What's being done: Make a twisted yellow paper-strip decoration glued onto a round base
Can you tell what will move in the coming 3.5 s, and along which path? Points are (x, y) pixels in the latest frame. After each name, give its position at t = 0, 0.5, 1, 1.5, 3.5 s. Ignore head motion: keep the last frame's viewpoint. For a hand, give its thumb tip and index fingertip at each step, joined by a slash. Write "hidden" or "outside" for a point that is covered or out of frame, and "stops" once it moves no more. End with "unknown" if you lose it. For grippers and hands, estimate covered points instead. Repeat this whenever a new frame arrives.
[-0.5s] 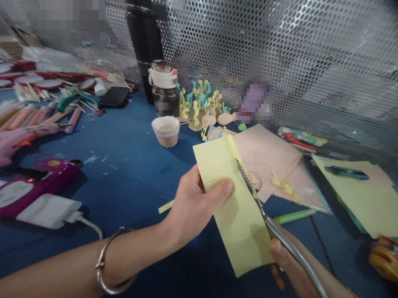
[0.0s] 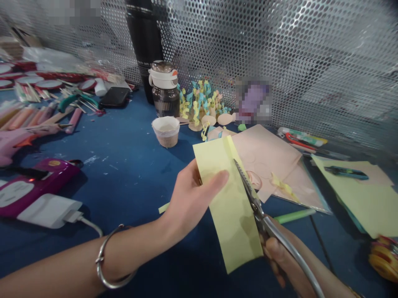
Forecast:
wide yellow paper piece: (230, 204) (230, 211) (230, 210) (230, 210) (245, 228)
left hand: (227, 173)/(225, 163) (232, 179)/(229, 172) (232, 181)/(230, 173) (233, 180)/(230, 173) (231, 182)/(233, 203)
right hand: (262, 240)/(252, 244) (265, 238)/(249, 242) (265, 237)/(250, 247) (265, 241)/(258, 252) unknown

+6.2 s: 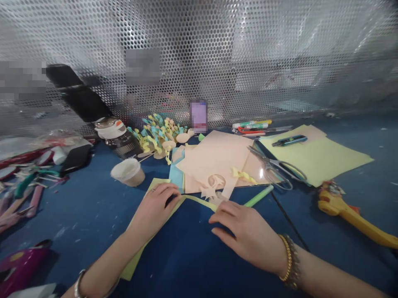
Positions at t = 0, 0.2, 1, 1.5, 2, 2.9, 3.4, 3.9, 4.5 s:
narrow yellow paper strip: (204, 203) (198, 208) (275, 197) (262, 209) (207, 227) (212, 227) (208, 224) (209, 216) (220, 209)
left hand: (181, 196)/(180, 197) (186, 209)/(191, 208) (187, 201)/(190, 199) (225, 202)/(226, 194) (214, 198)/(216, 204) (221, 207)/(224, 215) (218, 203)/(214, 200) (214, 201)/(217, 205) (223, 211)/(221, 216)
right hand: (214, 228)/(210, 223) (210, 227)/(202, 207) (264, 161)/(252, 160) (243, 179)/(236, 178) (224, 211)/(217, 198) (232, 208)/(229, 208) (226, 217)/(223, 216) (223, 219)/(221, 219) (225, 208)/(223, 207)

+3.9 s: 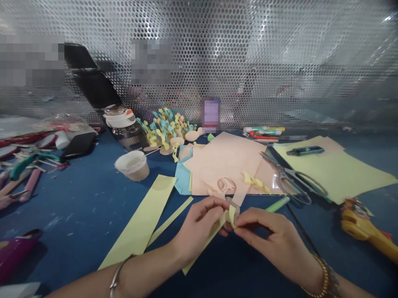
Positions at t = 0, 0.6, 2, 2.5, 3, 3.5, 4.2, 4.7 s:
narrow yellow paper strip: (221, 223) (234, 217) (230, 216) (231, 215) (232, 230) (230, 228) (232, 228) (228, 225)
left hand: (228, 207)/(231, 212) (239, 221)/(236, 226) (232, 210)/(231, 208) (238, 222)/(238, 216) (222, 200)/(231, 202) (230, 207)/(229, 211) (232, 212)/(233, 218) (230, 208)/(226, 212)
right hand: (238, 229)/(235, 229) (240, 217)/(238, 216) (239, 221)/(241, 216) (239, 220)/(235, 214) (241, 215)/(243, 208) (245, 210)/(246, 203) (245, 210)/(239, 199) (238, 219)/(241, 225)

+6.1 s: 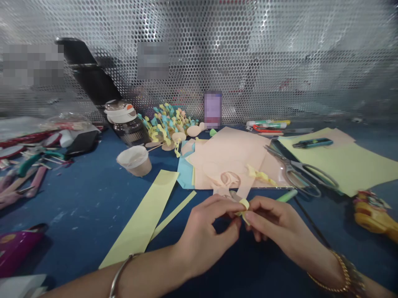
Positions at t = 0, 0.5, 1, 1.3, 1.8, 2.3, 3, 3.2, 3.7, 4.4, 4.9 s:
left hand: (238, 221)/(248, 213) (236, 206)/(240, 210) (238, 207)/(240, 211) (239, 211)/(243, 215) (239, 212)/(239, 215) (238, 208)/(230, 206) (241, 210)/(240, 210) (242, 213)/(240, 210) (239, 207)/(242, 207) (239, 208)/(235, 207) (239, 207)/(235, 207)
right hand: (243, 214)/(246, 225) (245, 207)/(243, 214) (244, 207)/(242, 208) (241, 212)/(240, 211) (242, 214)/(243, 215) (241, 214)/(243, 218) (242, 213)/(243, 216) (241, 214)/(243, 217) (243, 211)/(237, 207) (243, 211)/(236, 208) (243, 210)/(234, 204)

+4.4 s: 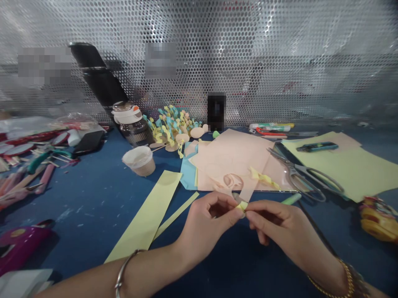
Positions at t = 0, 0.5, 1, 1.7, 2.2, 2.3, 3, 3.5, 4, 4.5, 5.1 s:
narrow yellow paper strip: (243, 206) (242, 205) (244, 207) (246, 208) (244, 206) (244, 206) (247, 208) (245, 213) (245, 214) (243, 215) (245, 211)
left hand: (243, 210)/(238, 208) (242, 209)/(238, 209) (242, 211)/(241, 210) (244, 216)/(244, 214) (243, 213)/(244, 212) (244, 214)/(244, 212) (243, 218)/(243, 202) (244, 220)/(250, 211) (247, 217)/(249, 216) (242, 209)/(244, 214) (247, 216)/(242, 216)
right hand: (246, 213)/(239, 210) (246, 212)/(237, 206) (245, 212)/(239, 208) (246, 216)/(245, 215) (246, 212)/(238, 204) (246, 211)/(238, 205) (247, 214)/(247, 217) (246, 217)/(247, 220) (245, 219)/(246, 223) (247, 214)/(242, 217) (246, 216)/(247, 220)

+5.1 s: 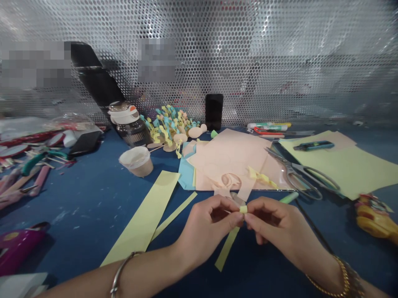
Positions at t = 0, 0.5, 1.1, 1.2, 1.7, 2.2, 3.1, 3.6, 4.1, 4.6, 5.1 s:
left hand: (244, 216)/(240, 216) (241, 209)/(240, 212) (241, 207)/(240, 209) (241, 208)/(241, 209) (244, 215)/(240, 212) (246, 219)/(245, 208) (244, 215)/(243, 216) (244, 213)/(241, 217) (243, 217)/(242, 209) (244, 215)/(242, 216) (243, 213)/(242, 215)

